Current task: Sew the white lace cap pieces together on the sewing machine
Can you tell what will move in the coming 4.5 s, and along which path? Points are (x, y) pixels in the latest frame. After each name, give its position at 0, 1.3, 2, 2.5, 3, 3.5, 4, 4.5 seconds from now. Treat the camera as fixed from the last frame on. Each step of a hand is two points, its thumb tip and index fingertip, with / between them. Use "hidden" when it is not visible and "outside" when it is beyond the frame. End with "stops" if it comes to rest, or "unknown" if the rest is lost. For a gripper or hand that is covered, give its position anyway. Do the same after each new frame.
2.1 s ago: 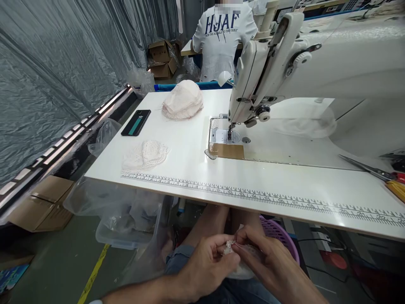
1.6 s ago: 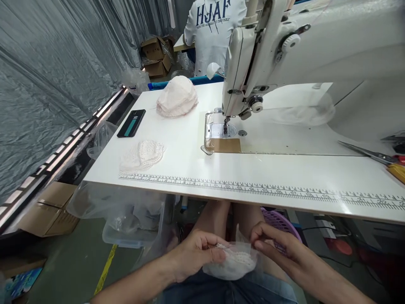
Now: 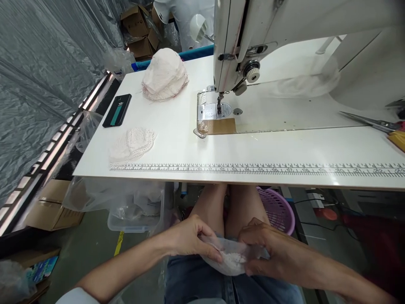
sewn white lace and mesh cap piece: (232, 258) (234, 255) (230, 252) (238, 249) (239, 255) (237, 264) (237, 257) (235, 253)
left hand: (226, 265)/(225, 254) (234, 268)/(223, 259) (232, 260)/(226, 251) (235, 257)/(230, 246) (237, 253)/(235, 256) (237, 255)/(232, 262) (236, 253)/(231, 257) (235, 253)/(233, 251)
right hand: (248, 271)/(246, 264) (244, 264)/(252, 268) (234, 251)/(241, 256) (238, 252)/(255, 262) (238, 261)/(249, 263) (235, 248)/(237, 252) (236, 260)/(236, 250) (235, 253)/(244, 260)

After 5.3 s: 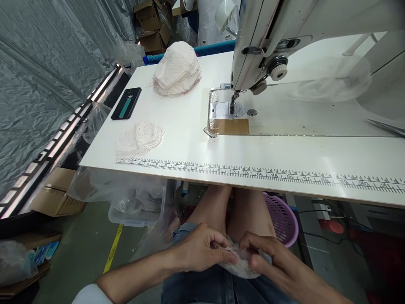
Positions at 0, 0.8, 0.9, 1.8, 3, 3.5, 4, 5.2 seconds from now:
sewn white lace and mesh cap piece: (240, 262) (238, 261) (240, 260) (240, 260) (239, 263) (239, 244) (240, 249) (228, 263)
left hand: (240, 260)/(234, 266) (239, 260)/(235, 261) (238, 260)/(235, 260) (240, 262)/(238, 260) (225, 254)/(226, 253) (223, 251)/(238, 229) (237, 259)/(240, 243) (216, 269)/(223, 265)
right hand: (243, 255)/(244, 262) (241, 264)/(252, 271) (241, 267)/(254, 273) (243, 264)/(249, 271) (240, 243)/(231, 254) (238, 237)/(238, 241) (247, 242)/(246, 243) (242, 256)/(246, 265)

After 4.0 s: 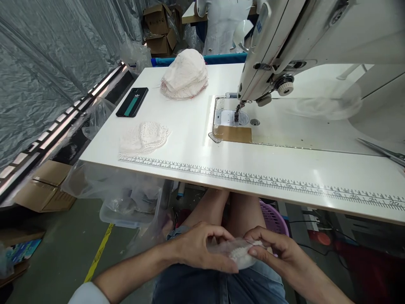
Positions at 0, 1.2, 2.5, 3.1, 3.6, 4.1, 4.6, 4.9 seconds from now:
sewn white lace and mesh cap piece: (238, 253) (225, 267) (229, 268) (226, 267) (225, 264) (228, 264) stops
left hand: (236, 263)/(238, 247) (216, 271)/(220, 269) (230, 280)/(227, 275) (230, 277)/(227, 272) (226, 273)/(223, 270) (228, 269)/(223, 267) (230, 276)/(221, 271) (230, 275)/(218, 270)
right hand: (245, 246)/(244, 248) (240, 261)/(242, 269) (232, 279)/(237, 276) (227, 267)/(237, 282) (229, 270)/(233, 276) (233, 267)/(236, 265) (232, 263)/(237, 273) (237, 265)/(233, 263)

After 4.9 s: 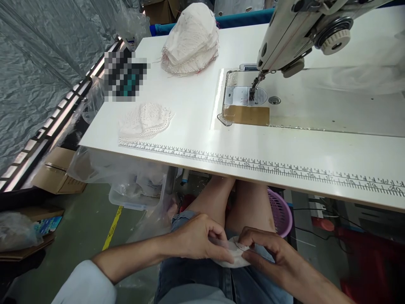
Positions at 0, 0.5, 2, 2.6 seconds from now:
left hand: (237, 263)/(224, 256) (237, 263)/(227, 258) (245, 264)/(236, 255) (259, 268)/(249, 249)
right hand: (245, 254)/(239, 250) (236, 253)/(243, 263) (240, 254)/(248, 260) (243, 245)/(253, 258)

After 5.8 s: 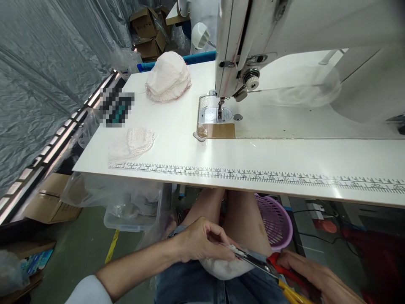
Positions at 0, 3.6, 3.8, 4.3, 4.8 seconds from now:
sewn white lace and mesh cap piece: (227, 263) (207, 257) (204, 247) (190, 247) (196, 248)
left hand: (239, 261)/(233, 255) (226, 252)/(226, 240) (224, 247)/(225, 238) (209, 252)/(215, 240) (215, 252)/(219, 242)

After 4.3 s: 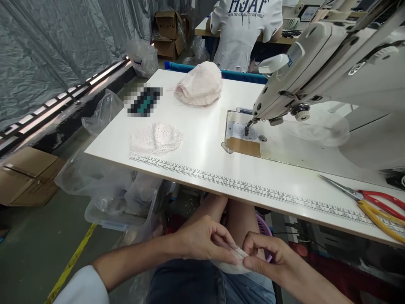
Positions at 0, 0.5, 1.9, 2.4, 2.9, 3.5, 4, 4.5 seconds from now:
sewn white lace and mesh cap piece: (234, 261) (236, 263) (201, 61) (207, 83) (195, 71) stops
flat white lace piece: (157, 139) (157, 139) (157, 139) (157, 139) (159, 138) (159, 134) (157, 134) (149, 132)
left hand: (242, 266)/(239, 254) (244, 267)/(239, 256) (183, 59)/(176, 48) (202, 78)/(199, 73) (179, 139)/(178, 136) (170, 131)/(172, 132) (166, 123)/(162, 126) (151, 107)/(151, 116)
right hand: (240, 259)/(247, 265) (240, 260)/(247, 267) (220, 40)/(222, 42) (217, 74)/(221, 73) (191, 125)/(191, 127) (176, 130)/(184, 139) (181, 126)/(185, 135) (185, 132)/(180, 135)

